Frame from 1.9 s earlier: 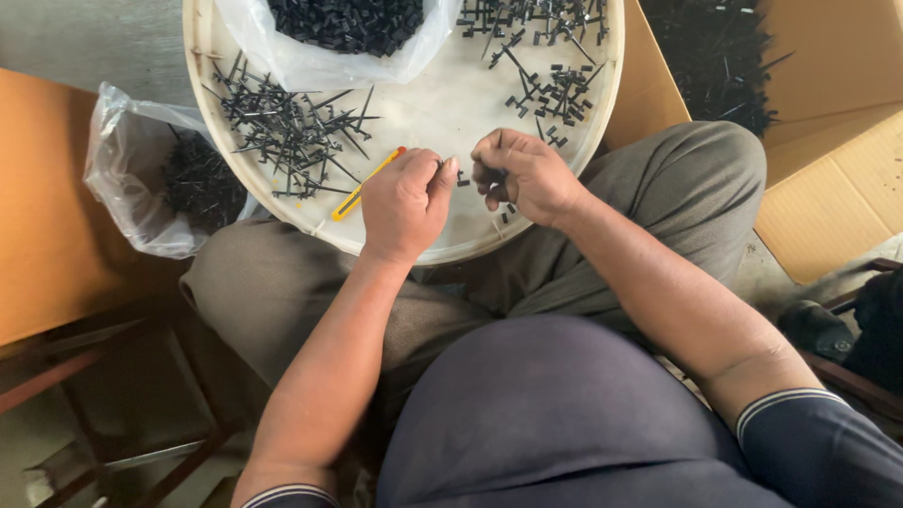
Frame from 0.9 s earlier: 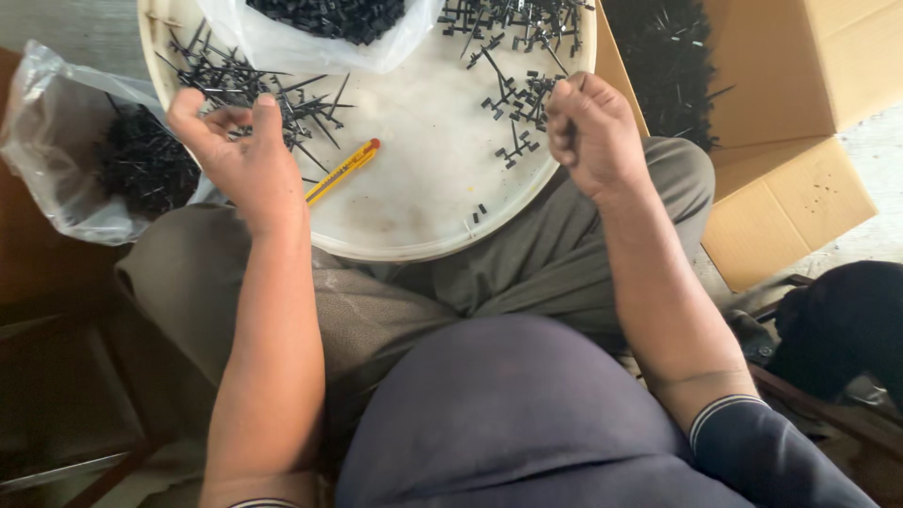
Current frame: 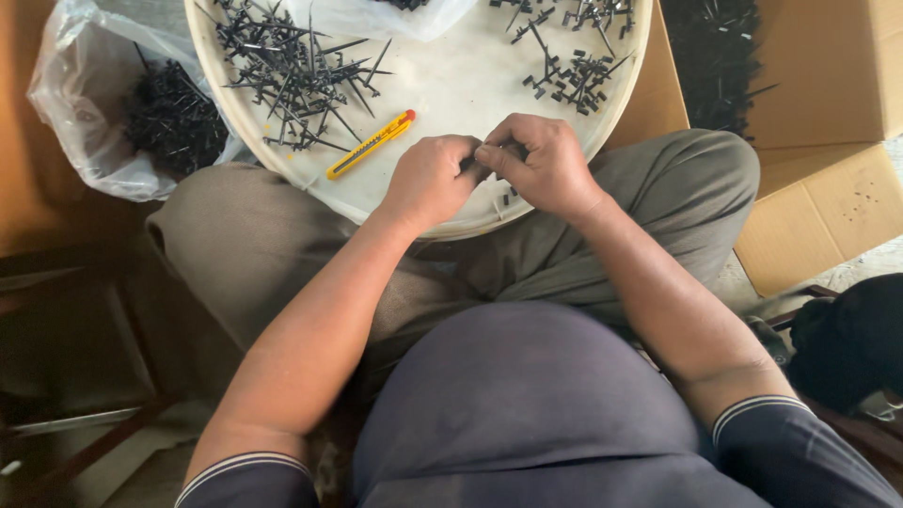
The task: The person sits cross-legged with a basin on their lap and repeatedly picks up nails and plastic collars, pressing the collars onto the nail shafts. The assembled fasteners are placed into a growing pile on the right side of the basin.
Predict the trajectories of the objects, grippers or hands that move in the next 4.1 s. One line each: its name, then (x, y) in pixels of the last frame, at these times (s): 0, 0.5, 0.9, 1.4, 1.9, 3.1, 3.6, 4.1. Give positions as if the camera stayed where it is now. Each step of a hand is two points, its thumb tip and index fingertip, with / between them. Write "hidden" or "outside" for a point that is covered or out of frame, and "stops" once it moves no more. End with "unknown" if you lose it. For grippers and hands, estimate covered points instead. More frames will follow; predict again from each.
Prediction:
black plastic spike with collars: (478, 155) (496, 156) (482, 132) (441, 143) (488, 156) hidden hidden hidden
left hand: (493, 164)/(479, 164) (493, 149)/(487, 149) (481, 135)/(472, 132) (442, 122)/(436, 149) (489, 134)/(471, 151) (318, 75)/(281, 65) (537, 83)/(516, 73) (543, 71)/(528, 74)
right hand: (480, 153)/(492, 150) (491, 137)/(507, 148) (501, 130)/(495, 146) (489, 150)/(503, 149) (489, 142)/(496, 146) (519, 127)/(512, 127) (473, 166)/(474, 176) (468, 172)/(470, 180)

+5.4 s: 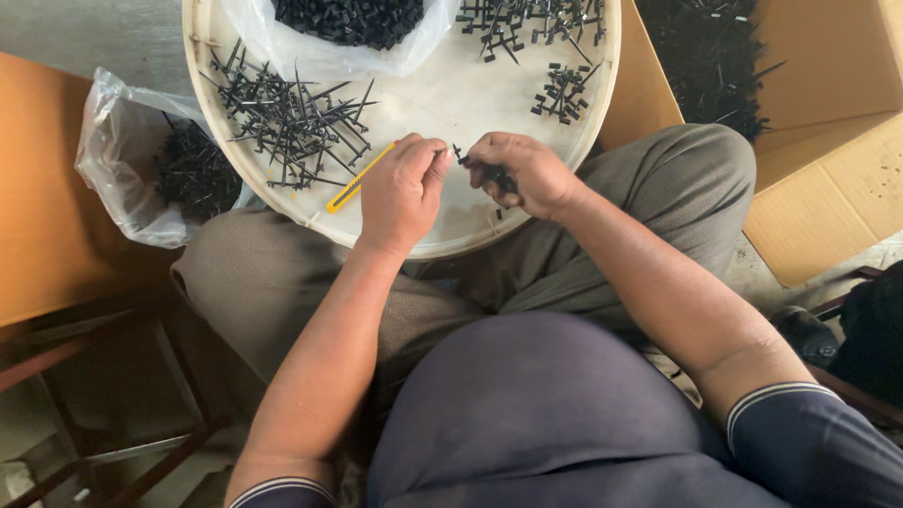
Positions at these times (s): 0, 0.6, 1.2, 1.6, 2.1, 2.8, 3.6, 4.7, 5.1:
black plastic spike with collars: (457, 154) (414, 162) (461, 178) (464, 173) (439, 186) hidden hidden hidden hidden
black plastic spike with collars: hidden hidden hidden hidden hidden hidden hidden (495, 111) (460, 170)
left hand: (451, 152)/(443, 151) (410, 136)/(403, 167) (458, 159)/(444, 176) (462, 163)/(444, 176) (443, 155)/(425, 177) (303, 110)/(237, 97) (315, 120)/(265, 106) (456, 178)/(441, 152) (463, 190)/(457, 182)
right hand: (484, 148)/(480, 163) (472, 155)/(483, 163) (466, 161)/(475, 171) (487, 134)/(491, 159) (454, 194)/(470, 193) (496, 145)/(483, 167) (398, 224)/(387, 213) (513, 113)/(516, 106) (471, 185)/(471, 173)

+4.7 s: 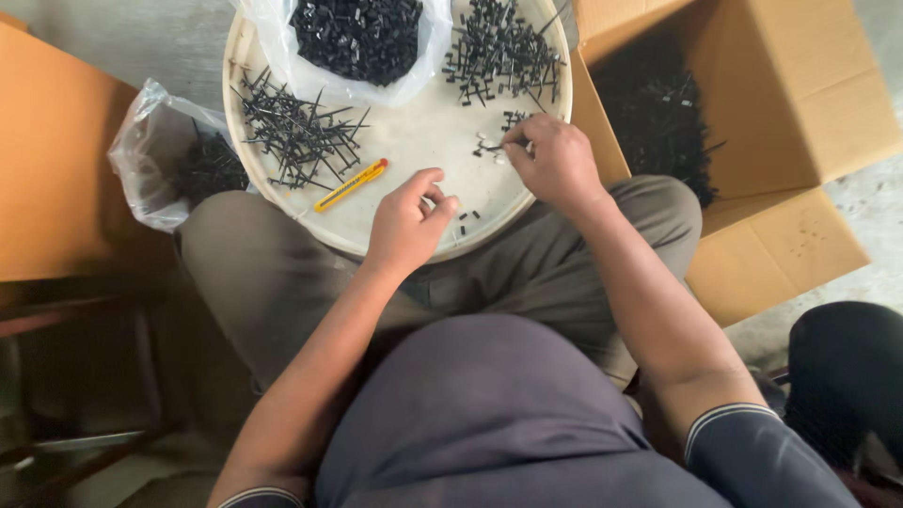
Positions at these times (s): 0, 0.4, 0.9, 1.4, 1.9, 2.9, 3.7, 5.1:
black plastic spike with collars: (492, 147) (458, 195) (449, 206) (447, 209) (461, 198) (459, 195) (464, 200) hidden
left hand: (454, 202)/(442, 178) (459, 213)/(454, 206) (441, 190)/(434, 197) (436, 191)/(432, 202) (461, 202)/(449, 203) (452, 184)/(438, 197) (466, 198)/(453, 198) (425, 175)/(407, 148)
right hand: (509, 149)/(511, 144) (467, 209)/(468, 199) (463, 211)/(459, 189) (454, 212)/(448, 200) (495, 165)/(487, 177) (496, 191)/(486, 189) (486, 187)/(479, 199) (524, 113)/(537, 107)

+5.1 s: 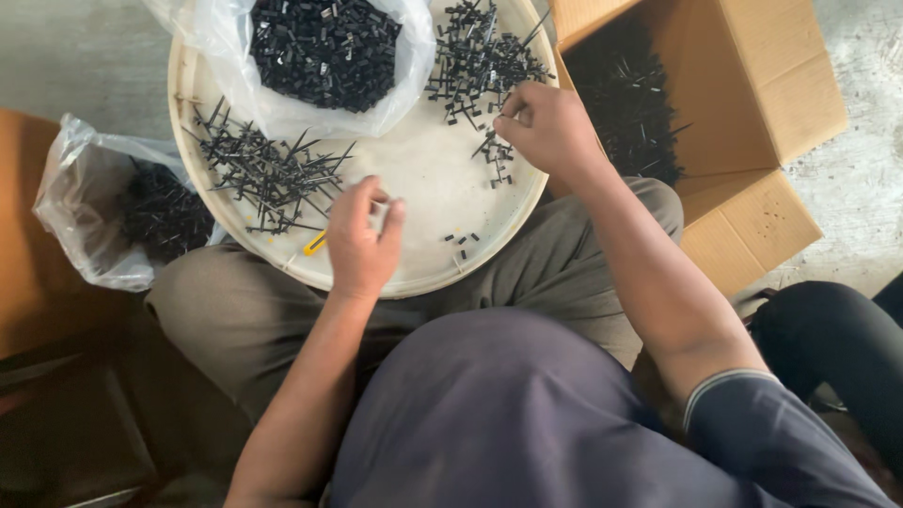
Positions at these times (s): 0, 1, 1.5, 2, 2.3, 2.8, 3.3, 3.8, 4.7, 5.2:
black plastic spike with collars: (492, 143) (455, 225) (433, 226) (449, 221) (464, 234) (455, 220) (292, 200) hidden hidden hidden
black plastic spike with collars: hidden hidden hidden hidden hidden hidden hidden (485, 149) (426, 218) (421, 140)
handful of small black plastic collars: hidden (477, 229) hidden hidden hidden hidden (512, 197) hidden hidden hidden
left hand: (403, 203)/(382, 177) (451, 222)/(443, 218) (428, 202)/(419, 238) (439, 204)/(424, 226) (460, 218)/(444, 230) (453, 219)/(438, 233) (306, 194)/(292, 196) (363, 191)/(354, 194) (439, 228)/(432, 232) (379, 197)/(374, 195)
right hand: (496, 127)/(508, 119) (477, 201)/(470, 214) (451, 235)/(468, 230) (469, 202)/(460, 204) (456, 207)/(467, 217) (452, 223)/(456, 239) (511, 174)/(506, 169) (495, 160)/(486, 148) (438, 224)/(444, 217) (511, 166)/(513, 170)

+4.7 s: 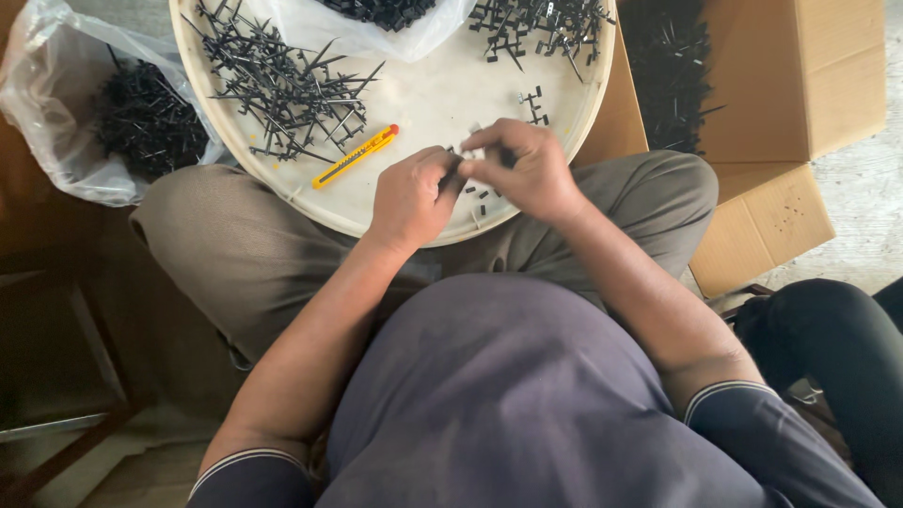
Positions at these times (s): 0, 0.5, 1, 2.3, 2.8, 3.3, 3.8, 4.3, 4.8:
black plastic spike with collars: (456, 155) (463, 62) (461, 42) (501, 154) (462, 164) (458, 154) (477, 171) (500, 186) (482, 162)
left hand: (469, 169)/(459, 172) (405, 123)/(399, 120) (475, 49)/(449, 43) (501, 161)/(492, 154) (460, 136)/(446, 164) (462, 136)/(457, 153) (481, 149)/(458, 171) (506, 168)/(486, 176) (495, 158)/(469, 172)
right hand: (468, 165)/(475, 158) (559, 110)/(559, 117) (522, 154)/(525, 153) (521, 121)/(513, 142) (474, 178)/(496, 178) (499, 153)/(492, 155) (506, 141)/(498, 149) (493, 149)/(497, 175) (488, 166)/(489, 184)

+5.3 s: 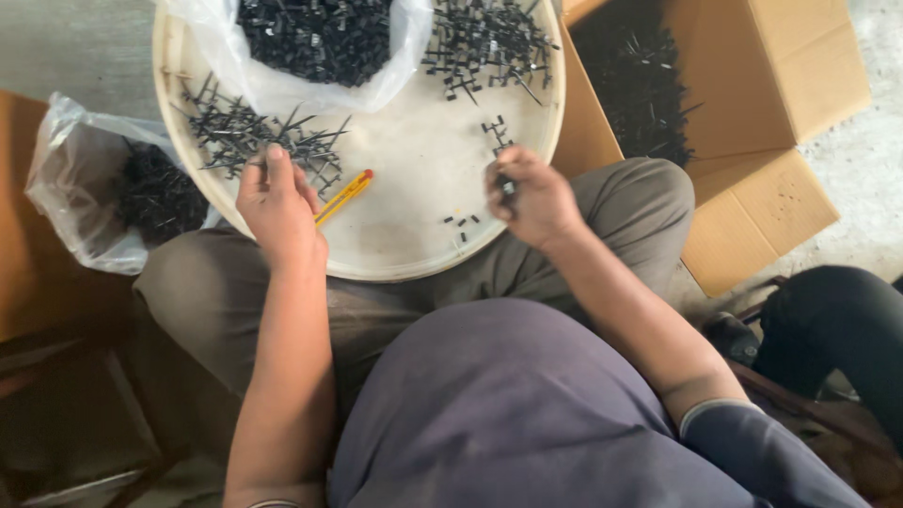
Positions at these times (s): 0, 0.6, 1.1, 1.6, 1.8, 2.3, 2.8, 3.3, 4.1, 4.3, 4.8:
black plastic spike with collars: (497, 134) (480, 163) (416, 199) (437, 208) (429, 203) (422, 209) (414, 197) (424, 204) (238, 175) hidden hidden
handful of small black plastic collars: (506, 189) hidden hidden hidden (480, 199) (478, 205) (475, 212) (477, 205) (514, 197) (510, 189) hidden
left hand: (284, 148)/(293, 162) (400, 182)/(383, 162) (434, 196)/(430, 196) (438, 199)/(435, 201) (441, 204)/(434, 201) (429, 187)/(422, 204) (421, 184)/(415, 203) (441, 193)/(431, 197) (276, 160)/(276, 172) (254, 131)/(230, 124) (227, 124)/(220, 126)
right hand: (514, 164)/(508, 167) (485, 133)/(499, 132) (433, 172)/(438, 172) (452, 184)/(464, 194) (469, 165)/(469, 186) (439, 211)/(458, 213) (459, 185)/(452, 186) (467, 176)/(465, 192) (513, 172)/(512, 178) (509, 163)/(503, 168) (365, 36)/(345, 25)

